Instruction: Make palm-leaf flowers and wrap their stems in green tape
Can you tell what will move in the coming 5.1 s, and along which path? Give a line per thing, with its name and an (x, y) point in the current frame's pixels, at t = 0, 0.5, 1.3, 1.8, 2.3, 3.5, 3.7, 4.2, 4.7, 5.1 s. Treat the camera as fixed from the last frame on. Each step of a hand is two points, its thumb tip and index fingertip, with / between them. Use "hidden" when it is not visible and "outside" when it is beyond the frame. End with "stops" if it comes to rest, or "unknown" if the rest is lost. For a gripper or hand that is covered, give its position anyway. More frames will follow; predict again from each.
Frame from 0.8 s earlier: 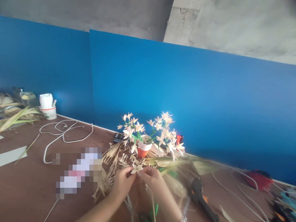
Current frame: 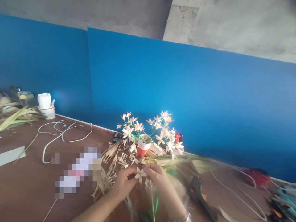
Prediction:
small pale palm-leaf flower: (140, 175) (143, 183) (137, 168) (137, 167) (136, 166) (141, 163) (138, 160) (138, 161) (140, 164) (140, 164)
dark-handled metal scissors: (131, 210) (131, 210) (131, 210) (131, 210) (131, 210) hidden hidden (152, 189) (151, 183) (150, 186)
left hand: (139, 178)/(142, 180) (146, 184)/(144, 191) (137, 171)/(137, 177) (135, 170)/(134, 178) (135, 171)/(134, 178) (139, 167)/(138, 168) (137, 164)/(137, 162) (139, 165)/(137, 165) (141, 169)/(140, 170) (141, 168)/(140, 170)
right hand: (144, 168)/(144, 173) (143, 177)/(143, 178) (138, 174)/(141, 178) (138, 169)/(140, 183) (138, 171)/(141, 186) (132, 196)/(132, 188) (132, 194)/(133, 186) (160, 196)/(153, 187) (157, 188)/(150, 185) (157, 191)/(152, 191)

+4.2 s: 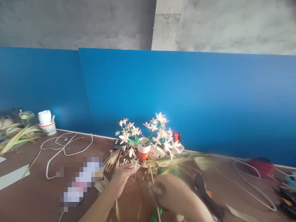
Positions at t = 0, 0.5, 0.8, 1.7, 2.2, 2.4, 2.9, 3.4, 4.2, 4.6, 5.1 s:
dark-handled metal scissors: (152, 190) (150, 184) (150, 187) (132, 202) (131, 206) stops
thin wooden stick: (154, 194) (154, 194) (154, 194) (154, 194) (154, 194) (154, 194) (154, 194) (154, 194) (154, 194) (154, 194) (162, 193)
left hand: (139, 169)/(138, 169) (141, 173)/(141, 173) (141, 172)/(141, 173) (134, 162)/(134, 163) (128, 158)/(127, 158) (127, 156)/(126, 158) (126, 160)/(126, 161) (125, 161)/(125, 163) (126, 168)/(130, 164) (126, 164)/(127, 166) (126, 162)/(126, 166)
right hand: (163, 197)/(156, 190) (159, 189)/(152, 188) (159, 193)/(154, 193) (133, 214)/(134, 202) (127, 208)/(129, 200) (130, 206)/(132, 198) (137, 196)/(136, 195) (144, 174)/(139, 172) (160, 168)/(154, 167) (158, 182)/(158, 187) (163, 174)/(161, 175)

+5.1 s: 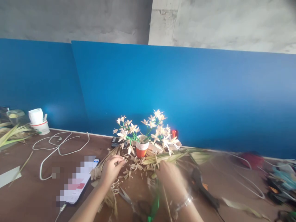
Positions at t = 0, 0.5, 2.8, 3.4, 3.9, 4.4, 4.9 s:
dark-handled metal scissors: (132, 205) (132, 205) hidden (139, 189) (156, 179) (170, 171) (169, 173)
frayed tan dried leaf strip: (111, 155) (111, 155) (112, 151) (106, 149) (122, 159) stops
thin wooden stick: (163, 188) (172, 194) stops
left hand: (124, 160)/(125, 163) (124, 160)/(124, 162) (107, 154)/(109, 153) (105, 148)/(105, 151) (107, 155)/(108, 150) (139, 176)/(140, 177) (140, 199)/(144, 210)
right hand: (162, 170)/(159, 171) (151, 170)/(149, 173) unknown

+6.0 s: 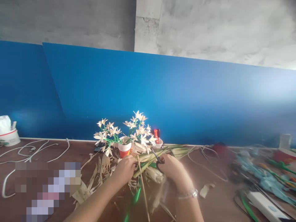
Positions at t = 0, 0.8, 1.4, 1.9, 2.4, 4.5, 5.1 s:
dark-handled metal scissors: (157, 159) (153, 154) (148, 153) (173, 157) (185, 163) hidden (122, 174)
tapered cream palm-leaf piece: hidden (143, 149) (144, 151) (156, 155) (171, 165) (96, 175) (102, 168)
left hand: (134, 163)/(138, 164) (142, 155)/(147, 148) (146, 155)/(148, 149) (154, 160)/(161, 160) (183, 211)/(186, 212) (106, 168)/(109, 173) (117, 173)/(117, 170)
right hand: (161, 164)/(161, 165) (157, 160)/(154, 159) (151, 153)/(148, 154) (175, 163)/(174, 164) (178, 173)/(179, 170) unknown

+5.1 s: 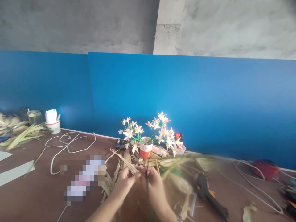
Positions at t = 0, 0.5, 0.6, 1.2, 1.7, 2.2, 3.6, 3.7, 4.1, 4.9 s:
dark-handled metal scissors: (148, 174) (141, 175) (137, 181) (137, 181) (138, 180) (139, 179) (141, 176) (141, 176) (142, 178) (142, 178)
tapered cream palm-leaf piece: (128, 164) (123, 154) (122, 154) (124, 156) (123, 155) (125, 155) (130, 152) (130, 152) (130, 153) (131, 155)
left hand: (142, 172)/(141, 169) (129, 161)/(130, 163) (127, 160)/(128, 162) (130, 163)/(131, 167) (130, 163)/(131, 167) (130, 161)/(132, 166) (132, 164)/(133, 156) (131, 164)/(133, 156) (131, 164)/(131, 157) (131, 164)/(130, 158)
right hand: (140, 174)/(142, 174) (134, 183)/(135, 184) (131, 188)/(131, 188) (130, 189)/(131, 189) (131, 187)/(132, 189) (135, 186)/(134, 188) (139, 187)/(138, 190) (140, 188)/(138, 191) (140, 188)/(139, 190) (141, 188)/(138, 188)

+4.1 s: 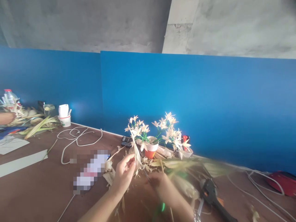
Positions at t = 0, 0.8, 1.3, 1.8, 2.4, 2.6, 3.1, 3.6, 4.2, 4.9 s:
tapered cream palm-leaf piece: (136, 151) (137, 153) (137, 152) (137, 152) (136, 152) (135, 152) (135, 153) (135, 156) (136, 157) (133, 155)
left hand: (137, 161)/(137, 155) (137, 162)/(136, 155) (137, 161)/(136, 155) (137, 162)/(136, 155) (137, 161)/(135, 154) (137, 161)/(134, 154) (138, 162)/(137, 157) (142, 165)/(140, 161) (143, 167)/(141, 160) (137, 161)/(134, 157)
right hand: (145, 186)/(144, 188) (145, 186)/(142, 186) (147, 186)/(143, 185) (149, 184)/(145, 184) (150, 183)/(147, 185) (150, 183)/(146, 184) (150, 182)/(146, 183) (149, 182)/(145, 183) (149, 182)/(144, 182) (154, 188)/(152, 188)

